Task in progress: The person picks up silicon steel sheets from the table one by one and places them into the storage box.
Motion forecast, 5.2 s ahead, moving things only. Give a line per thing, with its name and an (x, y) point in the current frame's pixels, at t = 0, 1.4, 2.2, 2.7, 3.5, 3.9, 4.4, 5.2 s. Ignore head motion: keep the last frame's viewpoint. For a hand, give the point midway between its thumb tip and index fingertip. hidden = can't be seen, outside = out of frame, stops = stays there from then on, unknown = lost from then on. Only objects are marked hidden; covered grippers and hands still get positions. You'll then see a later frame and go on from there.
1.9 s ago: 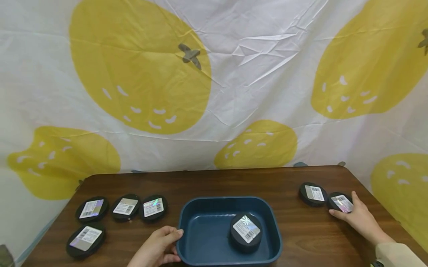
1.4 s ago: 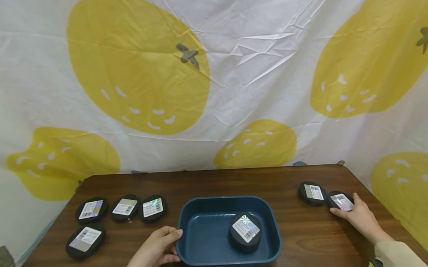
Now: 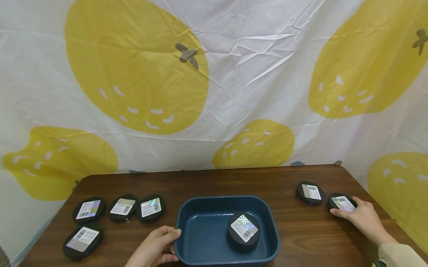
round black disc with label: (342, 205) (341, 205) (329, 203) (323, 205) (314, 207) (306, 209) (295, 210) (278, 212)
right hand: (331, 198) (327, 197) (315, 196) (309, 198) (301, 201) (293, 203) (282, 203) (267, 205)

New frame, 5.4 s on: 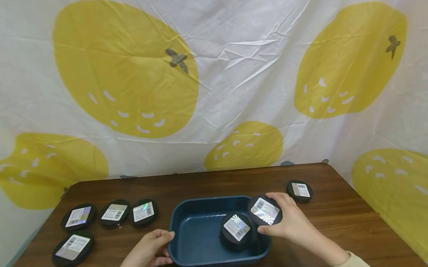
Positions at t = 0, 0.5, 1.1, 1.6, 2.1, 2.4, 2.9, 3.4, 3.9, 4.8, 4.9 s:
round black disc with label: (265, 211) (255, 214) (248, 217) (242, 219) (237, 221) stops
right hand: (255, 205) (246, 208) (239, 211) (233, 213) (230, 215) stops

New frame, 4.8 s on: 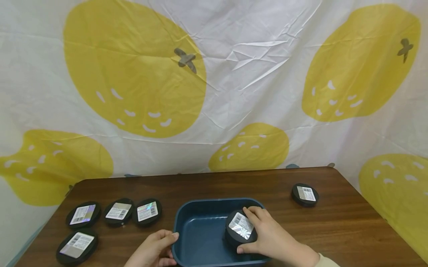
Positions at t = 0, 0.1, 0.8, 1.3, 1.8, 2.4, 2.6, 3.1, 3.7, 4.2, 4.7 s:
right hand: (235, 220) (235, 220) (248, 215) (256, 213) (264, 212) (272, 211) (274, 211) (282, 211) (291, 208) (297, 203) (299, 198)

